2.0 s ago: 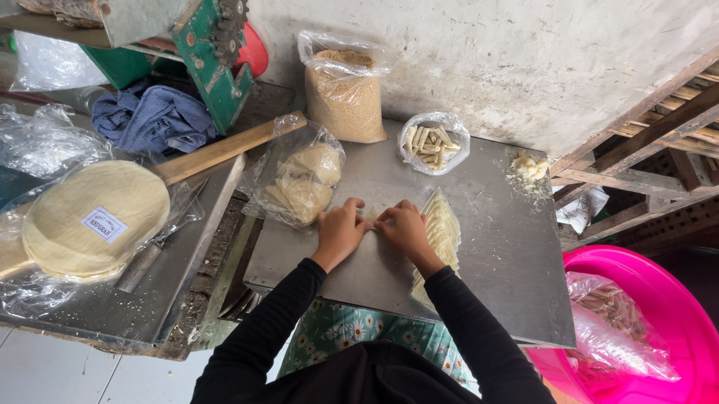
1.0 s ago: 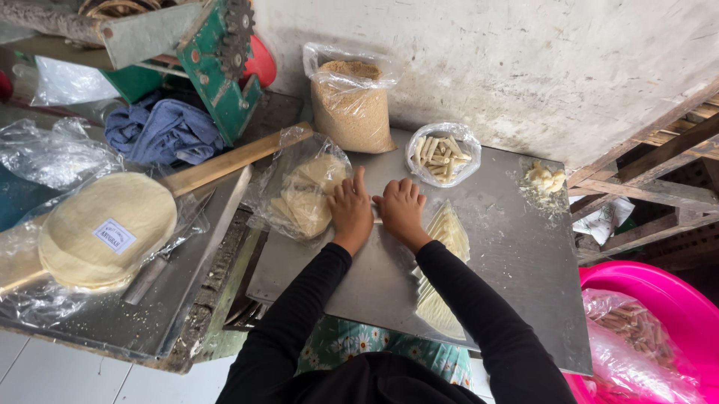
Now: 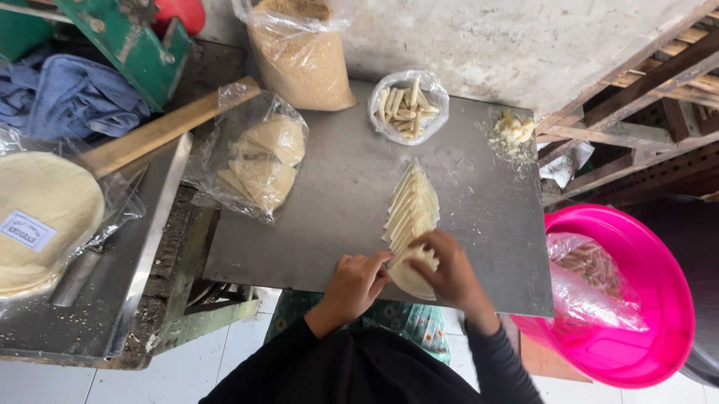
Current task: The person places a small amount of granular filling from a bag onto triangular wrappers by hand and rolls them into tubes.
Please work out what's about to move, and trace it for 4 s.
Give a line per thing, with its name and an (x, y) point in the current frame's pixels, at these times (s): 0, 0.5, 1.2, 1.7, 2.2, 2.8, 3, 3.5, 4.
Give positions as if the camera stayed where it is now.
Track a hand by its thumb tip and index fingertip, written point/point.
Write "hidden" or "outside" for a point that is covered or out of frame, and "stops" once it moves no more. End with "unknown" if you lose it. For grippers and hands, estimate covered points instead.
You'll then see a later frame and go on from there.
triangular pastry wrapper: (413, 279) (419, 267) (360, 162) (333, 206) stops
small clear plastic spoon: hidden hidden hidden hidden outside (309, 9) (314, 1) (351, 62) (357, 202)
left hand: (389, 280)/(393, 258) (391, 280)/(398, 257) (312, 232)/(309, 214) (319, 216)/(298, 193) (312, 215)/(302, 192) (311, 212)/(301, 192) (318, 217)/(295, 192) (313, 215)/(299, 192) (310, 215)/(294, 192)
right hand: (407, 262)/(412, 246) (426, 269)/(427, 263) (359, 172)/(358, 167) (331, 33)/(338, 13) outside (329, 6)/(325, 3) (348, 9)/(342, 4) (392, 71)/(385, 62) (383, 200)/(377, 194)

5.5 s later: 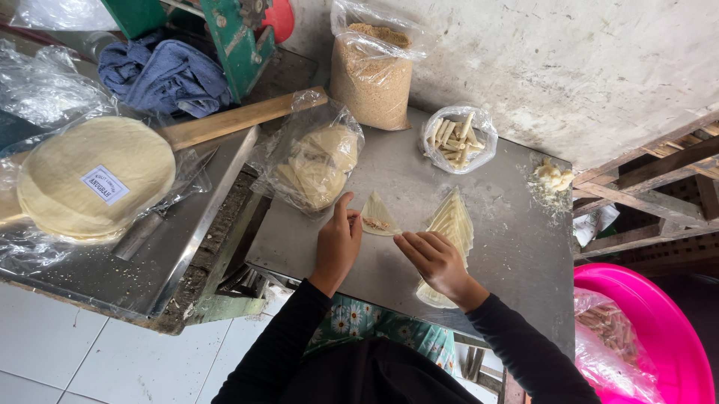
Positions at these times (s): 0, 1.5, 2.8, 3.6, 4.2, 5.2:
left hand: (360, 218)/(349, 194) (369, 221)/(364, 196) (376, 220)/(383, 205) (379, 229)/(382, 202) (380, 213)/(375, 188) (380, 208)/(382, 196)
right hand: (407, 251)/(397, 235) (404, 229)/(401, 220) (383, 232)/(380, 224) (389, 224)/(390, 220) (386, 214)/(390, 210) (389, 213)/(389, 211)

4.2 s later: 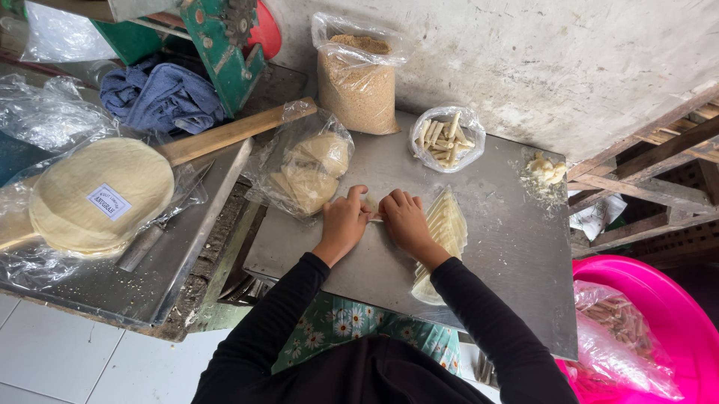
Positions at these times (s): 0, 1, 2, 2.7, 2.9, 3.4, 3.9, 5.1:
triangular pastry wrapper: (374, 215) (375, 211) (375, 200) hidden hidden hidden hidden hidden
triangular pastry wrapper: hidden hidden hidden hidden (441, 277) (464, 275) (438, 208) (373, 212)
left hand: (373, 214)/(366, 190) (372, 208)/(372, 196) (352, 169)/(344, 146) (422, 280)/(422, 252) (421, 274)/(419, 249) (419, 275)/(420, 250) (389, 258)/(385, 241) (355, 218)/(347, 199)
right hand: (379, 214)/(383, 210) (382, 213)/(382, 211) (373, 199)/(378, 187) (447, 227)/(457, 214) (428, 299)/(440, 276) (480, 277)/(476, 273) (455, 200)/(451, 193) (379, 31)/(373, 25)

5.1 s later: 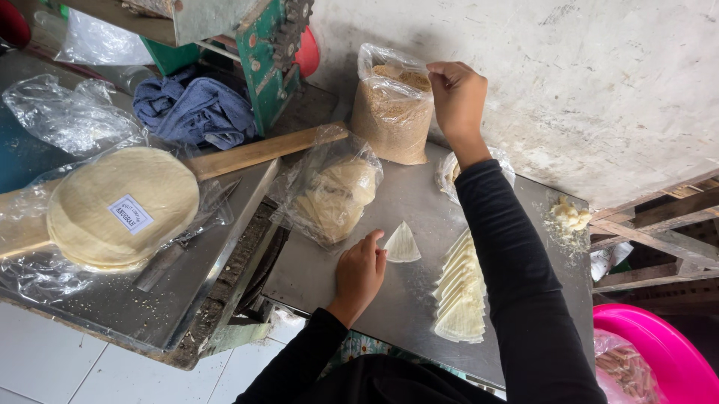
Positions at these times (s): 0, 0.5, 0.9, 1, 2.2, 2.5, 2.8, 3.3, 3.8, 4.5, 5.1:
small clear plastic spoon: (418, 74) (413, 79) (439, 84) (447, 85) (423, 249) (420, 251) (424, 255) (425, 256) (423, 259) (432, 258) (473, 90)
right hand: (435, 73)/(430, 67) (431, 84)/(430, 78) (467, 99)/(467, 91) (473, 100)/(473, 92) (448, 254)/(443, 248) (448, 258)/(442, 254) (453, 262)/(448, 257) (455, 264)/(449, 258) (450, 267)/(444, 261) (462, 270)/(457, 265) (474, 97)/(479, 96)

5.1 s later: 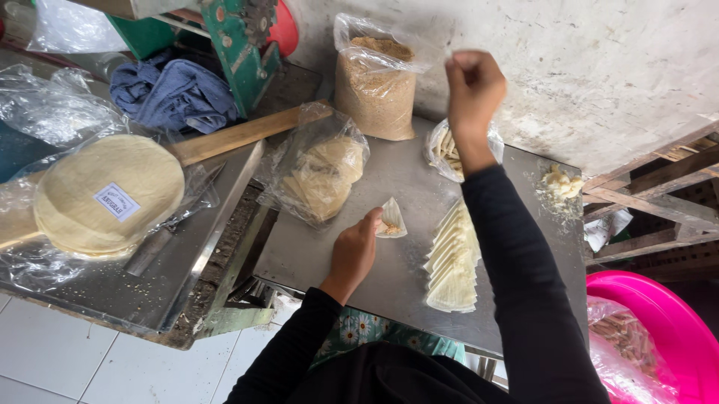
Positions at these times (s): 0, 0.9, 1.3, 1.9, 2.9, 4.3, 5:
left hand: (376, 227)/(377, 209) (381, 224)/(380, 206) (380, 229)/(382, 205) (382, 224)/(393, 205) (387, 217)/(387, 200) (382, 202)/(374, 175) (469, 150)/(477, 132)
right hand: (449, 58)/(454, 56) (401, 228)/(405, 228) (391, 231)/(390, 222) (386, 241)/(386, 228) (393, 219)/(395, 219) (388, 202)/(400, 197) (540, 276)/(543, 275)

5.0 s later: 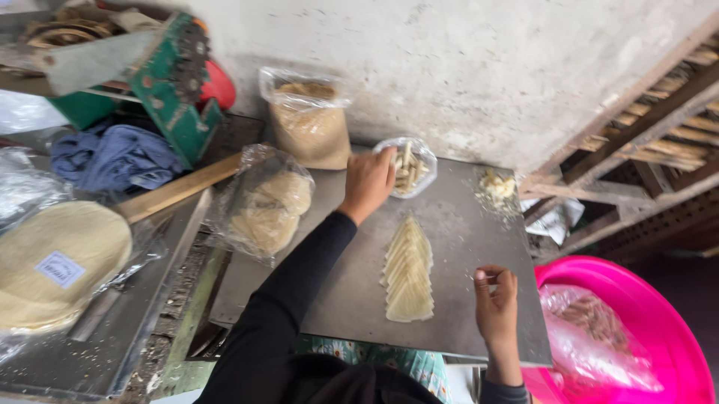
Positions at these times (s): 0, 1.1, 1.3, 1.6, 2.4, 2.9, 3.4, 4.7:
triangular pastry wrapper: hidden (454, 259) (409, 238) (328, 254) (330, 245) stops
small clear plastic spoon: hidden hidden hidden hidden (307, 93) (318, 99) (304, 94) (364, 213)
left hand: (393, 168)/(394, 151) (385, 300)/(392, 286) (367, 287)/(369, 274) (299, 267)/(297, 248) (315, 255)/(308, 239) (315, 256)/(307, 239) stops
right hand: (475, 272)/(479, 271) (462, 249)/(456, 245) (397, 231)/(397, 226) (330, 243)/(333, 237) (316, 103)/(316, 101) (330, 104)/(329, 101) (314, 94)/(314, 91) (390, 217)/(387, 213)

